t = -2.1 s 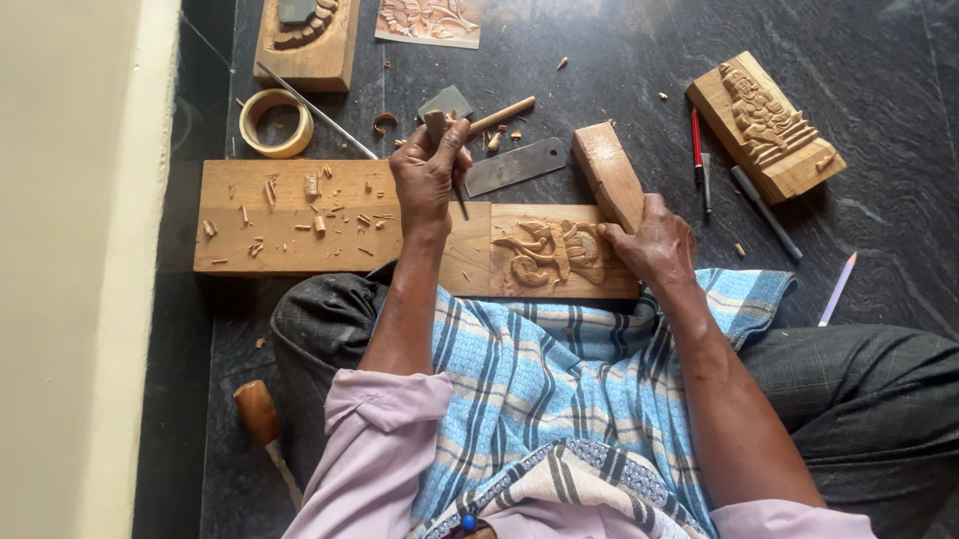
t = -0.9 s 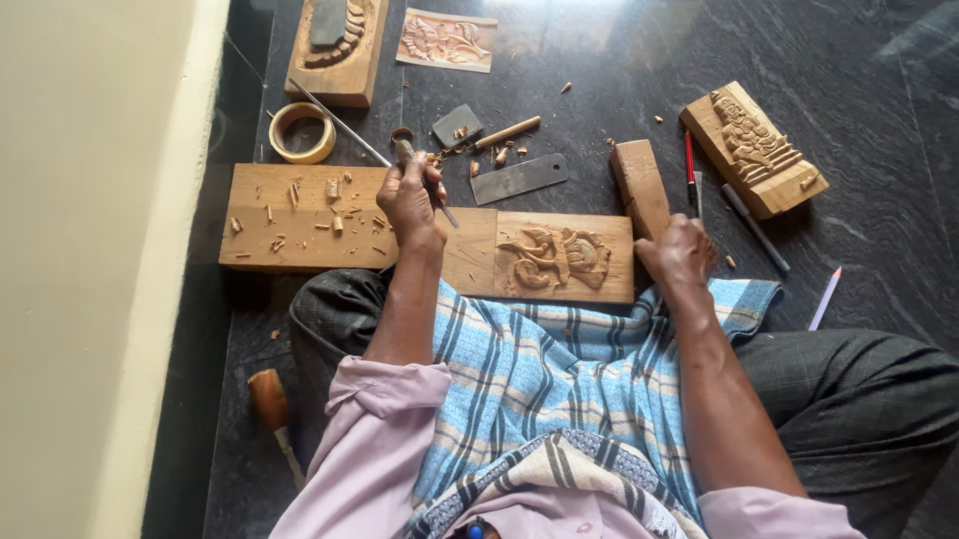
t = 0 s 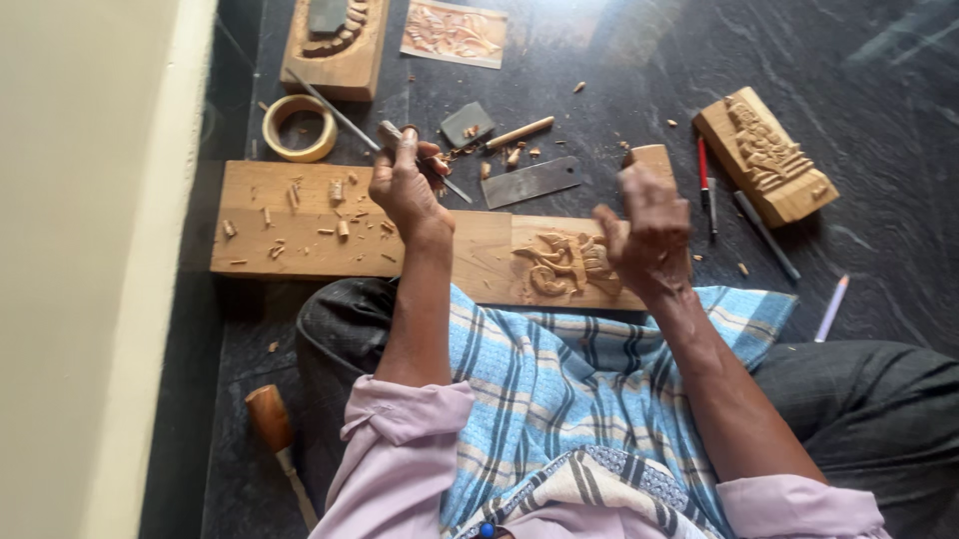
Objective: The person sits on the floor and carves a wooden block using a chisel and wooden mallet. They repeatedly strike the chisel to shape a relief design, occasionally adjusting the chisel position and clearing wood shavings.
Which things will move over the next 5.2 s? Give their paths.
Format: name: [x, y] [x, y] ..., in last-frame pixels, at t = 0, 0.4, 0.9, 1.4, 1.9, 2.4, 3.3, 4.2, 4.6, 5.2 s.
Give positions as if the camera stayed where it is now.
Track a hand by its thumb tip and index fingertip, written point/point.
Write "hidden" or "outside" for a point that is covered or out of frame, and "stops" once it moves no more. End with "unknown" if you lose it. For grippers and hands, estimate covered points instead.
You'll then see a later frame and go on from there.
rectangular wooden mallet: [650, 165] [650, 165] [661, 202] [720, 188] outside outside [946, 178] outside outside outside
small narrow chisel with handle: [424, 162] [428, 153] [469, 166] [538, 175] [756, 249] [616, 189] [636, 178] stops
wide flat steel blade: [530, 181] [530, 181] [530, 181] [530, 181] [530, 181] [530, 181] [549, 180] [613, 201] [674, 211] [727, 234]
left hand: [408, 129]/[417, 139] [411, 129]/[417, 129] [469, 142]/[471, 144] [544, 153]/[548, 129] [743, 253]/[745, 255] [650, 184]/[642, 180] [540, 154]/[545, 161] [648, 160]/[625, 162] [717, 195]/[720, 189] [761, 239]/[763, 226]
right hand: [600, 212]/[626, 179] [621, 179]/[673, 143] [654, 270]/[680, 239] [704, 244]/[705, 221] [908, 220]/[905, 224] [862, 222]/[868, 226] [853, 208]/[859, 209] outside outside [929, 257]/outside

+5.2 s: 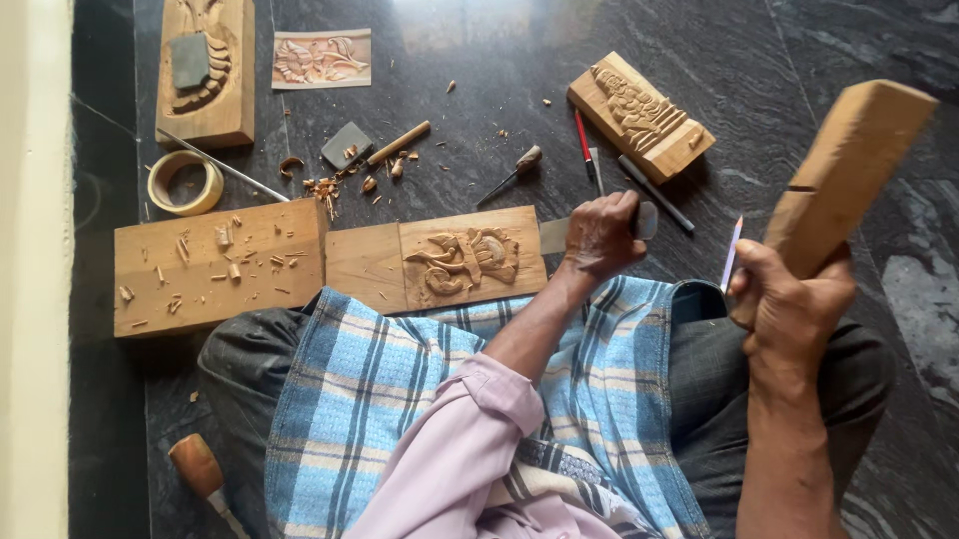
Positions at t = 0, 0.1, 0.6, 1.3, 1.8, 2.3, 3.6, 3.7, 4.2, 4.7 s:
rectangular wooden mallet: [832, 192] [831, 193] [819, 199] [670, 206] [777, 189] [735, 192] [761, 175] [772, 180] [668, 181] [733, 151]
wide flat steel blade: [596, 229] [596, 228] [587, 227] [568, 233] [581, 228] [571, 227] [562, 229] [562, 226] [554, 224] [552, 220]
left hand: [633, 228]/[629, 215] [633, 222]/[630, 213] [623, 206]/[617, 213] [612, 213]/[602, 211] [631, 206]/[624, 209] [621, 208]/[611, 210] [614, 208]/[603, 207] [614, 207]/[603, 208] [608, 202]/[598, 201] [603, 196]/[591, 195]
right hand: [746, 238]/[782, 222] [746, 238]/[784, 223] [737, 253]/[773, 237] [649, 263]/[698, 203] [705, 231]/[759, 201] [664, 256]/[716, 202] [688, 238]/[751, 195] [679, 242]/[719, 205] [653, 249]/[703, 173] [666, 231]/[695, 172]

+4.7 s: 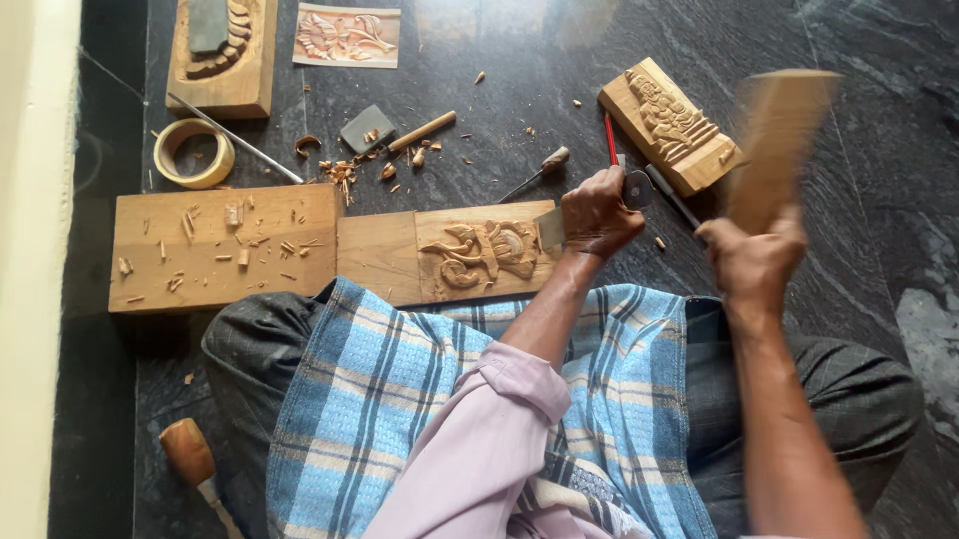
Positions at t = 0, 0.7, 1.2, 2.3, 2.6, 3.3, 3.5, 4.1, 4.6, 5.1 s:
rectangular wooden mallet: [773, 156] [686, 156] [670, 158] [797, 114] [743, 111] [762, 96] [770, 97] [675, 123] [649, 141] [645, 140]
wide flat steel blade: [593, 210] [587, 203] [584, 202] [587, 195] [586, 198] [579, 190] [585, 196] [575, 192] [570, 194] [567, 192]
left hand: [630, 192]/[619, 190] [619, 178]/[613, 179] [612, 175]/[605, 173] [618, 171]/[613, 174] [617, 174]/[611, 175] [612, 166]/[605, 156] [622, 168]/[614, 159] [606, 165]/[600, 158] [607, 161]/[594, 154] [605, 155]/[585, 149]
right hand: [696, 231]/[731, 174] [680, 230]/[716, 158] [679, 221]/[705, 143] [719, 182]/[776, 139] [685, 184]/[736, 130] [702, 167]/[753, 117] [705, 166]/[757, 115] [667, 189]/[702, 129] [664, 198]/[686, 137] [660, 201]/[681, 129]

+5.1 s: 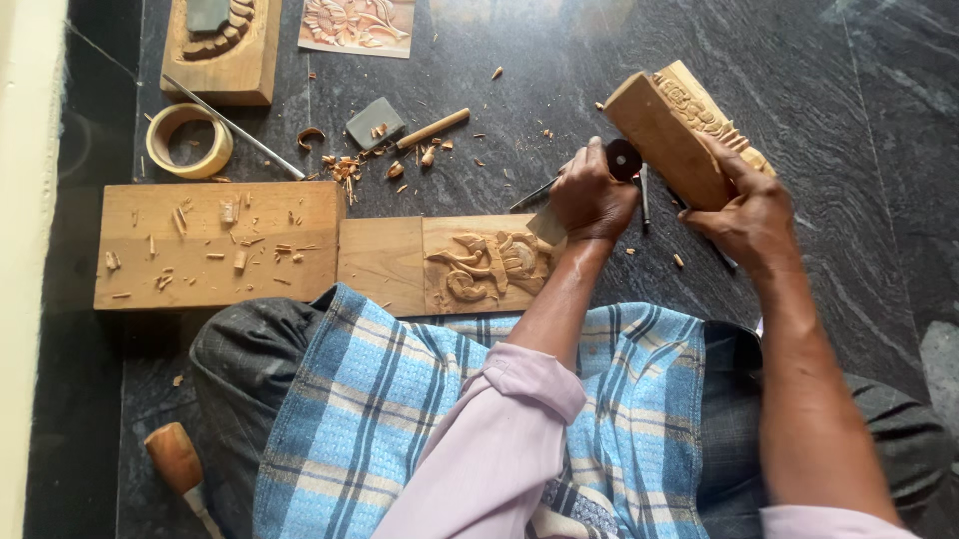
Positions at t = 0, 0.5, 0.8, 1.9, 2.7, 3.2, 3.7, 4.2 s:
rectangular wooden mallet: [671, 144] [870, 99] [798, 98] [676, 137] [669, 137] [869, 154] [706, 171] [709, 168]
wide flat steel blade: [584, 193] [599, 200] [593, 193] [586, 191] [580, 191] [618, 211] [603, 211] [600, 206]
left hand: [627, 156]/[606, 149] [639, 186]/[631, 160] [629, 168]/[621, 158] [630, 160]/[607, 139] [625, 160]/[594, 132] [667, 200]/[664, 171] [640, 198]/[637, 178] [639, 191]/[634, 180]
right hand: [683, 209]/[711, 135] [776, 165]/[837, 123] [732, 172]/[794, 121] [681, 207]/[710, 123] [674, 202]/[708, 120] [781, 220]/[863, 164] [686, 244]/[740, 171] [681, 248]/[727, 178]

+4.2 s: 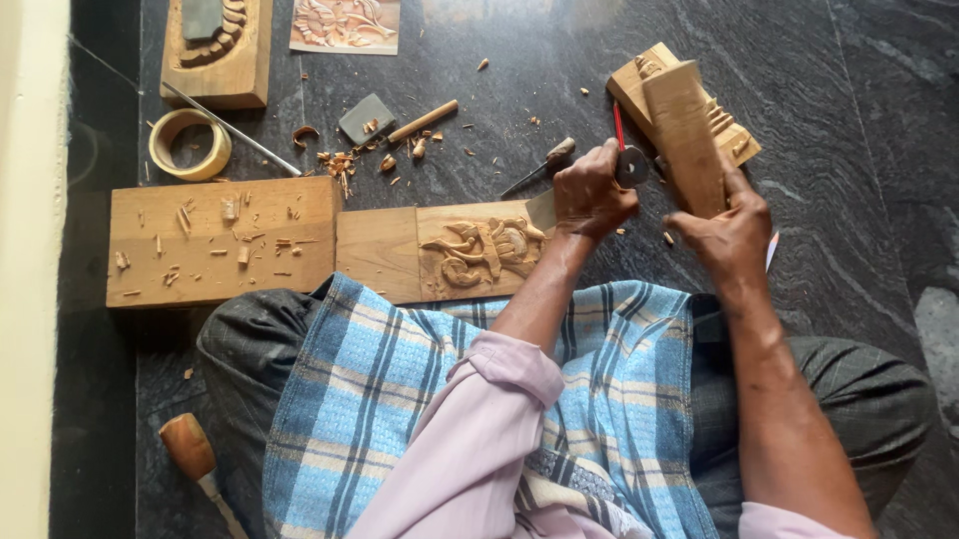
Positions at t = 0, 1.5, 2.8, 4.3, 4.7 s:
rectangular wooden mallet: [689, 144] [617, 196] [910, 224] [751, 218] [900, 202]
wide flat steel blade: [586, 189] [429, 137] [633, 226] stops
left hand: [623, 172]/[617, 161] [469, 129]/[460, 111] [675, 217]/[672, 209] [668, 215]/[665, 211] [680, 211]/[672, 212]
right hand: [667, 225]/[708, 153] [628, 230]/[659, 195] [828, 263]/[855, 253] [701, 281]/[773, 219] [791, 256]/[851, 238]

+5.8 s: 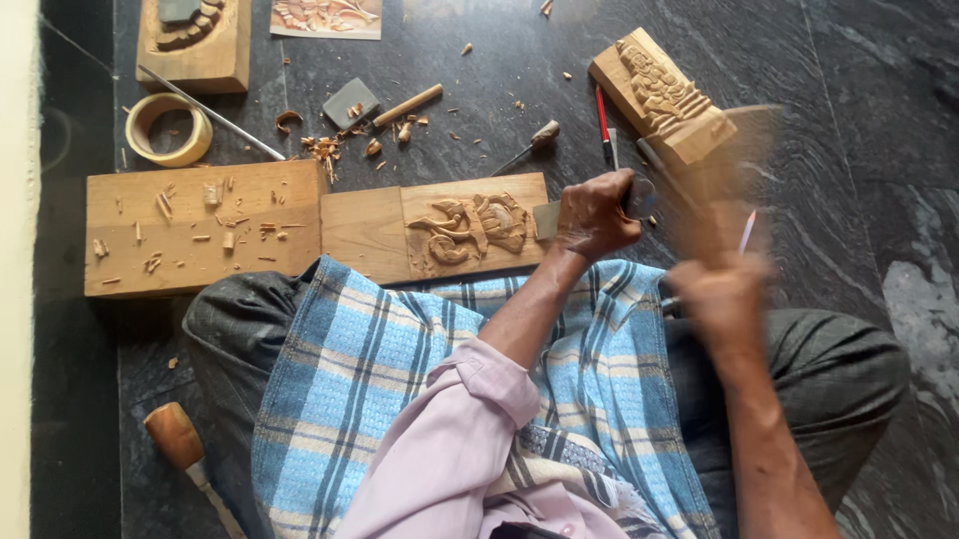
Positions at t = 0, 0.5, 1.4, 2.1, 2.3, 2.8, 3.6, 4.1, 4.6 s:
rectangular wooden mallet: [722, 195] [730, 190] [682, 206] [816, 201] [812, 191] [697, 218] [762, 221] [694, 238] [759, 236]
wide flat steel blade: [593, 211] [594, 210] [587, 211] [620, 242] [612, 240] [601, 235] stops
left hand: [633, 192]/[634, 186] [636, 201]/[630, 194] [626, 204]/[621, 195] [663, 251]/[660, 230] [652, 244]/[647, 230] [643, 234]/[638, 220] [638, 230]/[635, 214] [630, 233]/[628, 221] [642, 237]/[634, 228]
right hand: [694, 251]/[751, 216] [675, 251]/[735, 199] [660, 277]/[717, 210] [734, 240]/[778, 221] [730, 235]/[775, 213] [665, 279]/[751, 215] [677, 275]/[775, 227] [652, 291]/[722, 239] [690, 275]/[768, 238]

